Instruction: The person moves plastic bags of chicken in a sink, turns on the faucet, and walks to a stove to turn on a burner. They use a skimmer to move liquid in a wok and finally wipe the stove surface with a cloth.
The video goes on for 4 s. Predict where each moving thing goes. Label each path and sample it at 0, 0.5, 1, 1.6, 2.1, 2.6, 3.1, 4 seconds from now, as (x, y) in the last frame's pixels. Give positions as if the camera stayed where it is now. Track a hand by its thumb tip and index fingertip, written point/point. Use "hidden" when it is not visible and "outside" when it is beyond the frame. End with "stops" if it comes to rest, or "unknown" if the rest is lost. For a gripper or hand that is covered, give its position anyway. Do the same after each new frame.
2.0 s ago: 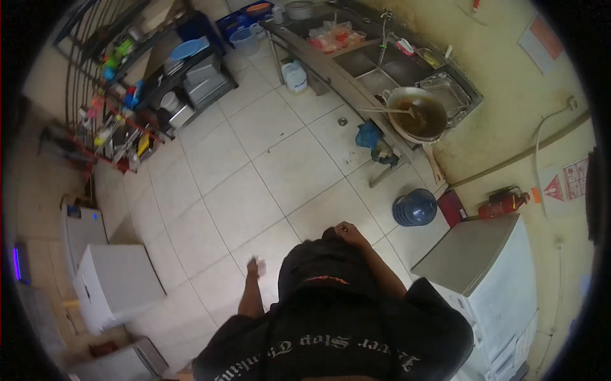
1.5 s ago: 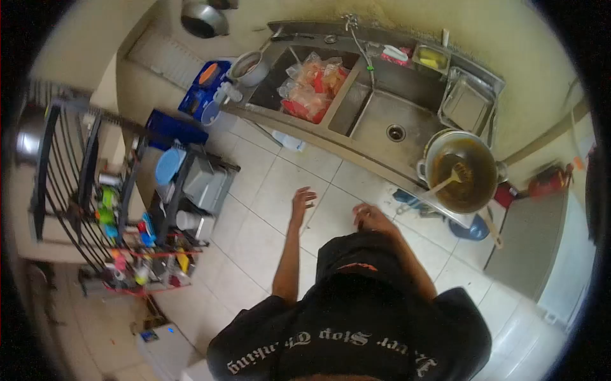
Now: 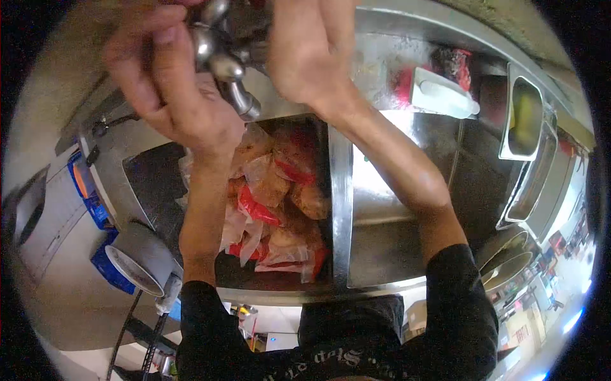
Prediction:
metal faucet handle: (208, 40) (228, 42) (235, 60) stops
left hand: (178, 33)/(172, 22) (198, 21)/(210, 10) (201, 311)/(98, 230) (412, 343)/(414, 335) (417, 302)/(413, 300) (458, 274)/(453, 271) (508, 290)/(506, 286) (514, 277)/(513, 274)
right hand: outside outside (427, 242)/(413, 225) (396, 319)/(391, 313) (402, 312)/(398, 308) (439, 309)/(439, 307) (442, 300)/(437, 297) (489, 294)/(486, 293)

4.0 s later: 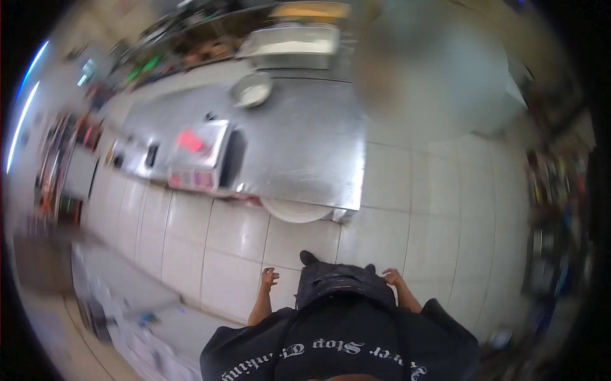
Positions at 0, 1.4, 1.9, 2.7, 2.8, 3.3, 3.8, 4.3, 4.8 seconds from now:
red printed bag of chicken: hidden hidden (515, 373) (499, 371) (499, 372) outside outside (503, 377) (499, 373)
left hand: (275, 267)/(275, 267) (489, 275)/(488, 271) (515, 365)/(515, 365) (498, 370)/(496, 372) (497, 371)/(496, 372) outside (511, 375)/(508, 375) (507, 368)/(503, 371) (510, 365)/(509, 365)
right hand: (380, 276)/(382, 273) (469, 341)/(466, 340) (470, 346)/(468, 345) (510, 354)/(509, 353) (508, 358)/(507, 357) outside outside (507, 380)/outside (501, 375)/(495, 377)

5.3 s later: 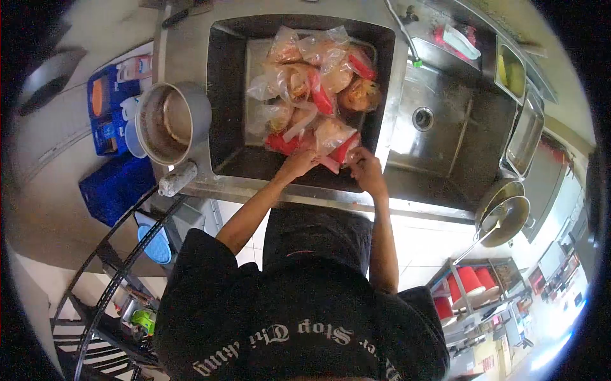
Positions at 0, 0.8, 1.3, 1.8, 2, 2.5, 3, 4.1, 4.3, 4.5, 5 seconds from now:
red and yellow bag of chicken: (313, 157) (313, 157) (313, 157) (313, 157) (313, 157) (313, 157) (320, 163) (350, 173) (327, 158) (313, 156) (308, 153)
left hand: (320, 162)/(319, 154) (400, 233)/(396, 216) (452, 281)/(457, 268) (456, 299)/(457, 288) (466, 294)/(466, 286) (407, 263)/(409, 258) (343, 186)/(337, 173) (315, 166)/(316, 174) (307, 151)/(308, 151) (298, 157)/(297, 149) (284, 147)/(285, 135)
right hand: (352, 164)/(354, 151) (444, 265)/(450, 243) (417, 278)/(422, 273) (439, 284)/(441, 281) (446, 286)/(446, 282) (439, 265)/(439, 257) (418, 247)/(416, 243) (361, 179)/(375, 160) (320, 172)/(331, 151) (306, 165)/(307, 145) (307, 163)/(306, 144)

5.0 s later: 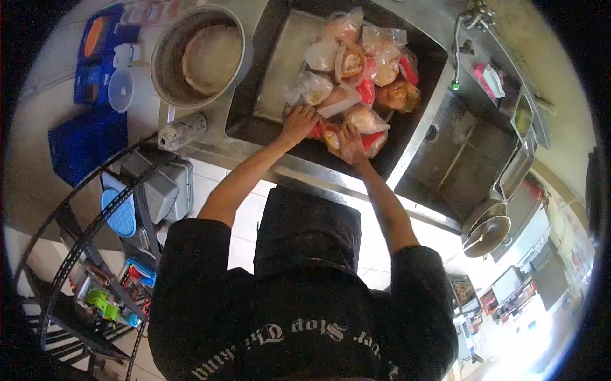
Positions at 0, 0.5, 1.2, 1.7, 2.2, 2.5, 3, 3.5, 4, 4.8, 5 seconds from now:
clear bag of yellowish chicken: (312, 90) (312, 90) (312, 90) (312, 90) (316, 87) (317, 89) (323, 89) (342, 89) (351, 150) (356, 95) (348, 101)
left hand: (311, 125)/(315, 113) (307, 140)/(314, 136) (299, 115)/(297, 113) (299, 115)/(299, 113) (318, 89)/(304, 71) (328, 85)/(319, 87) (328, 86)/(320, 93) (353, 89)/(346, 98) (325, 115)/(329, 122) (315, 81)/(318, 76) (324, 101)/(318, 94)
right hand: (330, 147)/(336, 127) (356, 148)/(363, 137) (315, 142)/(336, 120) (298, 125)/(304, 107) (308, 140)/(315, 122) (354, 137)/(357, 131) (356, 105)/(358, 98) (367, 98)/(359, 96) (392, 155)/(381, 138) (389, 106)/(394, 96) (375, 104)/(387, 90)

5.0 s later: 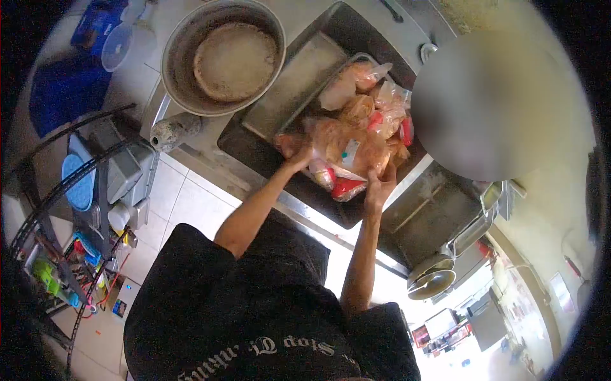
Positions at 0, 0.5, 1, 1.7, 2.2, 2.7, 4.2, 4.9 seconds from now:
clear bag of yellowish chicken: (346, 148) (332, 131) (323, 120) (338, 129) (322, 125) (326, 134) (311, 131) (316, 118)
clear bag of orange chicken: hidden hidden hidden (342, 147) (358, 179) (372, 224) (331, 164) (325, 153)
left hand: (321, 138)/(317, 128) (315, 125)/(314, 113) (308, 113)/(303, 100) (346, 141)/(350, 118) (326, 145)/(332, 123) (348, 177)/(352, 168) (324, 146)/(327, 125) (334, 118)/(338, 108)
right hand: (372, 162)/(387, 151) (328, 147)/(352, 124) (320, 142)/(343, 119) (331, 165)/(327, 156) (363, 209)/(364, 203) (385, 247)/(384, 244) (342, 147)/(345, 142) (344, 149)/(360, 145)

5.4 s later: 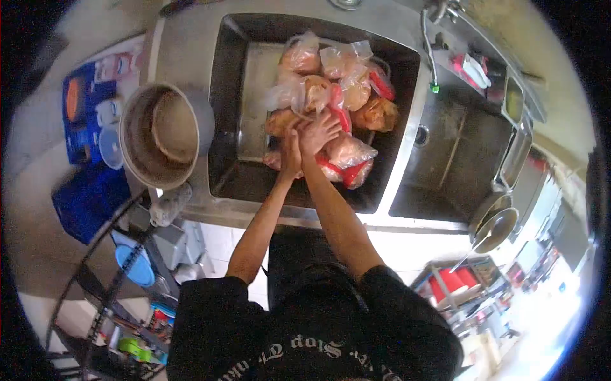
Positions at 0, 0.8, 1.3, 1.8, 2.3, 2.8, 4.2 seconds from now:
clear bag of pink chicken: (348, 150) (348, 150) (348, 160) (371, 174) (340, 193) (350, 158) (389, 144)
left hand: (303, 129)/(303, 117) (324, 150)/(323, 136) (351, 163)/(354, 140) (347, 171)/(340, 159) (292, 151)/(299, 152) (345, 151)/(346, 149) (394, 148)/(389, 145)
right hand: (314, 119)/(332, 112) (330, 138)/(343, 124) (351, 144)/(357, 134) (383, 178)/(397, 161) (381, 209)/(392, 183) (348, 160)/(364, 147) (413, 194)/(409, 188)

